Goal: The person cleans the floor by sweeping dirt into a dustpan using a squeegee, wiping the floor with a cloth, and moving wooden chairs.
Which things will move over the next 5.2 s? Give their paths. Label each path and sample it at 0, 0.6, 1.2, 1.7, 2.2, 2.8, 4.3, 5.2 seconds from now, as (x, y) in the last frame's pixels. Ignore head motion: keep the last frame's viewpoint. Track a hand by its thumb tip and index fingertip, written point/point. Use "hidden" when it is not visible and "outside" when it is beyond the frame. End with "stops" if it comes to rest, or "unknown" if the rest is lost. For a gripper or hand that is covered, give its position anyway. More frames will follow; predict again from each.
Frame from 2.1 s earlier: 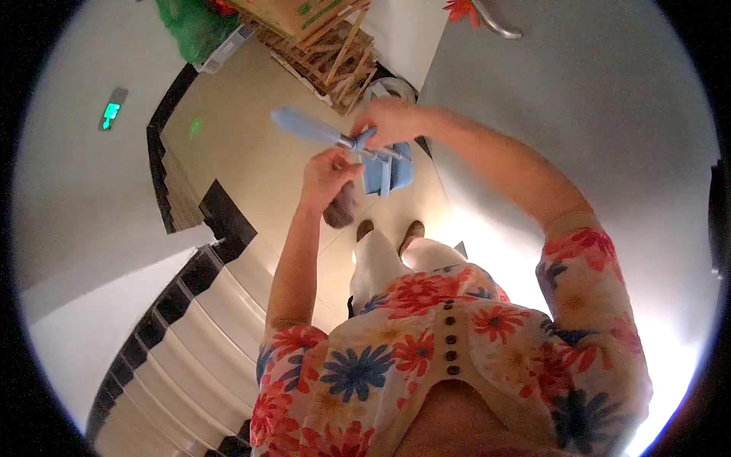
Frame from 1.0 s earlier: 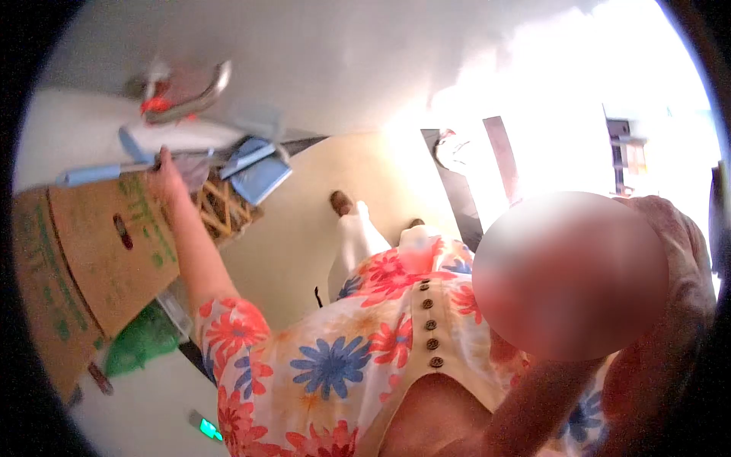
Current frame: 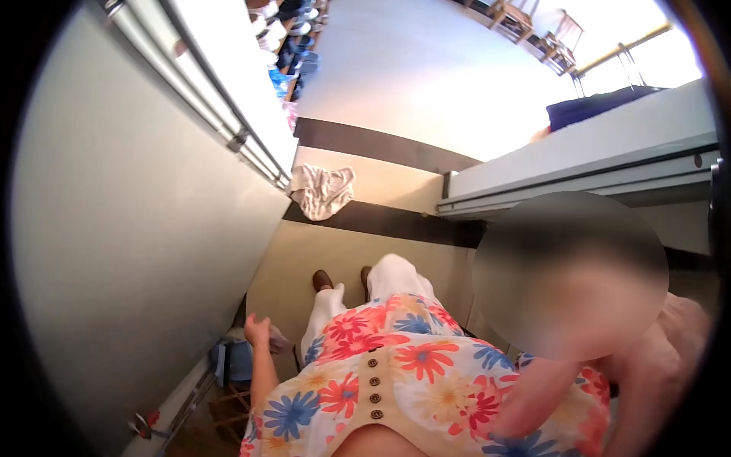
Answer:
small grayish-pink rag: (278, 340) (303, 244) (313, 182) (316, 119) (300, 118) (358, 123) (345, 114) (364, 320)
left hand: (269, 321)/(256, 315) (303, 222)/(293, 217) (323, 164)/(314, 160) (328, 105)/(322, 103) (310, 106)/(303, 106) (357, 110)/(349, 112) (340, 102)/(331, 103) (339, 318)/(333, 320)
right hand: (599, 426)/(578, 438) (562, 199)/(559, 206) (577, 184)/(569, 201) (578, 200)/(569, 208) (514, 163)/(512, 170) (508, 68)/(506, 72) (478, 48)/(476, 50) (444, 91)/(441, 93)

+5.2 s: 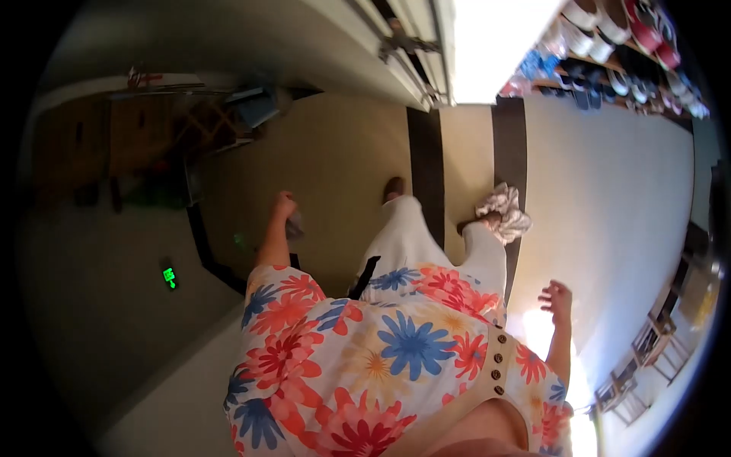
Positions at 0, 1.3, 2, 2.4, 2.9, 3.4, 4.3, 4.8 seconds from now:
blue long-handled dustpan: (257, 107) (257, 107) (252, 120) (365, 134) (616, 213) (637, 201) (664, 189) (669, 178)
blue squeegee broom: hidden (197, 85) (170, 112) (330, 205) (641, 304) (699, 263) (694, 288) (676, 267)
small grayish-pink rag: (295, 224) (173, 97) (167, 131) (229, 126) (567, 183) (708, 267) hidden hidden
left hand: (291, 201)/(290, 195) (169, 80)/(171, 80) (166, 110)/(167, 102) (344, 268)/(365, 259) (663, 354)/(661, 343) unknown
right hand: (550, 287)/(550, 282) (355, 210)/(366, 210) (359, 227)/(367, 220) (537, 303)/(493, 277) unknown

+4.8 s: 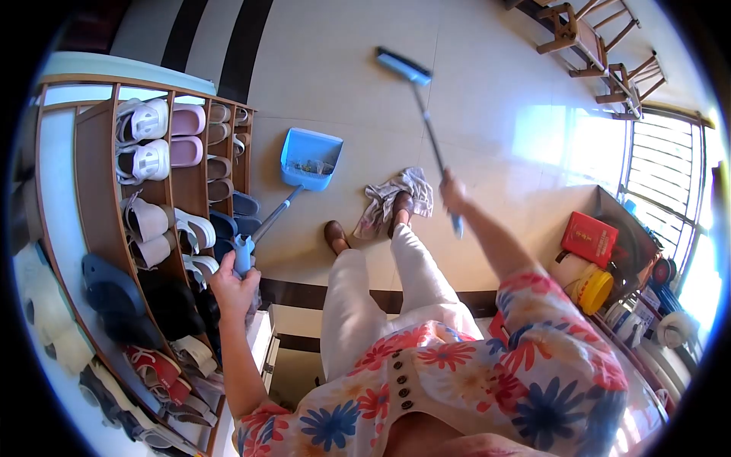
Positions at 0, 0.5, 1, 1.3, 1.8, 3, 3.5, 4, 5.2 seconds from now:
blue long-handled dustpan: (311, 160) (293, 170) (282, 182) (285, 185) (282, 214) (472, 120) (495, 125) (499, 122) (500, 119)
blue squeegee broom: (431, 135) (360, 102) (363, 196) (358, 172) (379, 145) (587, 183) (602, 177) (537, 190) (540, 179)
small grayish-pink rag: (252, 304) (251, 323) (246, 337) (253, 336) hidden hidden hidden hidden hidden
left hand: (252, 269)/(245, 252) (249, 289)/(240, 283) (244, 303)/(234, 298) (249, 302)/(240, 298) (249, 342)/(240, 337) (504, 143)/(501, 132) (532, 125)/(532, 118) (543, 121)/(545, 116) (551, 119)/(551, 112)
right hand: (441, 187)/(443, 181) (386, 147)/(384, 128) (417, 253)/(413, 233) (393, 224)/(388, 205) (397, 216)/(398, 195) (591, 205)/(591, 204) (605, 185)/(605, 185) (543, 241)/(548, 226) (565, 245)/(564, 226)

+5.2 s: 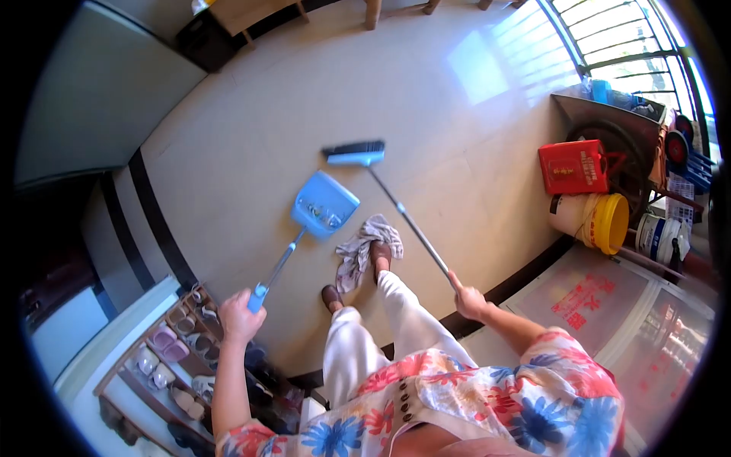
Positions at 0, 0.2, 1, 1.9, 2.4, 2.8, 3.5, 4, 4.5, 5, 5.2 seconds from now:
blue long-handled dustpan: (324, 206) (313, 221) (241, 308) (193, 331) (172, 289) (174, 285) (165, 288) (170, 326) (203, 376) (256, 427) (277, 434)
blue squeegee broom: (411, 223) (406, 267) (349, 304) (217, 215) (179, 144) (240, 236) (176, 150) (239, 265) (213, 269) (257, 371) (221, 334)
left hand: (257, 304)/(250, 302) (254, 311)/(247, 309) (247, 372)/(241, 371) (214, 380)/(211, 382) (192, 358)/(189, 359) (194, 361)/(191, 363) (189, 360)/(186, 362) (192, 364)/(188, 365) (241, 407)/(238, 407) (289, 440)/(289, 439) (321, 448)/(323, 449)
right hand: (460, 293)/(454, 269) (474, 324)/(465, 302) (418, 350)/(411, 327) (254, 243)/(251, 218) (201, 165)/(201, 159) (291, 238)/(272, 226) (202, 164)/(194, 154) (286, 272)/(268, 256) (251, 291)/(239, 266) (286, 387)/(274, 368) (243, 338)/(231, 321)

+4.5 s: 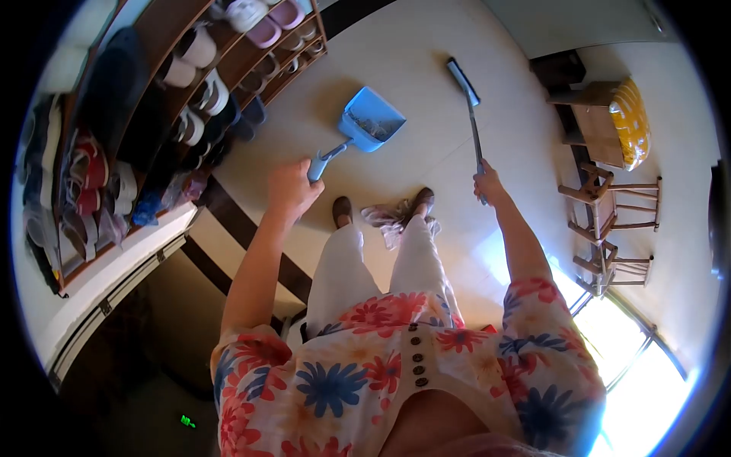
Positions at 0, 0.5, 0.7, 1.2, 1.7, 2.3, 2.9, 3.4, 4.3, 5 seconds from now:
blue long-handled dustpan: (371, 120) (271, 191) (260, 222) (248, 302) (232, 324) (239, 337) (252, 351) (221, 362) (157, 373) (138, 361)
blue squeegee broom: (475, 135) (379, 189) (408, 133) (306, 204) (261, 268) (239, 282) (220, 310) (190, 366) (130, 407) (125, 393)
small grayish-pink rag: hidden hidden hidden (281, 383) (264, 395) (277, 403) (300, 408) (261, 408) hidden hidden
left hand: (316, 181)/(307, 174) (256, 263)/(250, 259) (258, 306)/(253, 306) (264, 369)/(263, 369) (252, 382)/(253, 384) (263, 390)/(263, 391) (284, 397)/(284, 397) (244, 397)/(249, 401) (176, 395)/(179, 399) (134, 374)/(138, 377)
right hand: (473, 182)/(480, 163) (437, 255)/(435, 230) (431, 178)/(434, 156) (347, 243)/(338, 220) (309, 295)/(295, 283) (273, 307)/(261, 292) (246, 322)/(237, 310) (184, 370)/(183, 357) (122, 406)/(124, 398) (126, 388)/(125, 386)

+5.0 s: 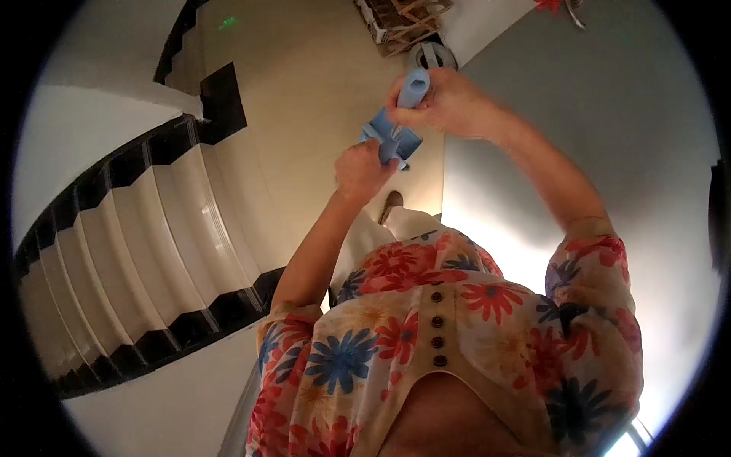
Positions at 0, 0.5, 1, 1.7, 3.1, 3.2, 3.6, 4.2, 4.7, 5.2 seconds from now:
blue long-handled dustpan: (391, 139) (392, 54) (417, 1) (453, 5) (427, 78) (427, 78) hidden hidden hidden hidden
blue squeegee broom: (400, 117) outside outside outside (483, 20) (483, 20) hidden hidden hidden hidden
small grayish-pink rag: hidden (371, 93) (417, 10) outside (401, 48) (407, 80) (434, 203) (449, 376) (415, 415) (397, 443)
left hand: (394, 161)/(375, 154) (413, 59)/(400, 54) (458, 2)/(458, 2) outside (430, 63)/(430, 54) (428, 102)/(433, 96) (438, 229)/(444, 224) (441, 385)/(444, 383) (408, 419)/(410, 416) (388, 443)/(389, 441)
right hand: (400, 118)/(403, 111) outside outside outside (288, 266)/(294, 260) (281, 284)/(287, 279) (289, 337)/(294, 333) (308, 377)/(308, 370) (315, 426)/(315, 420) (314, 432)/(313, 426)

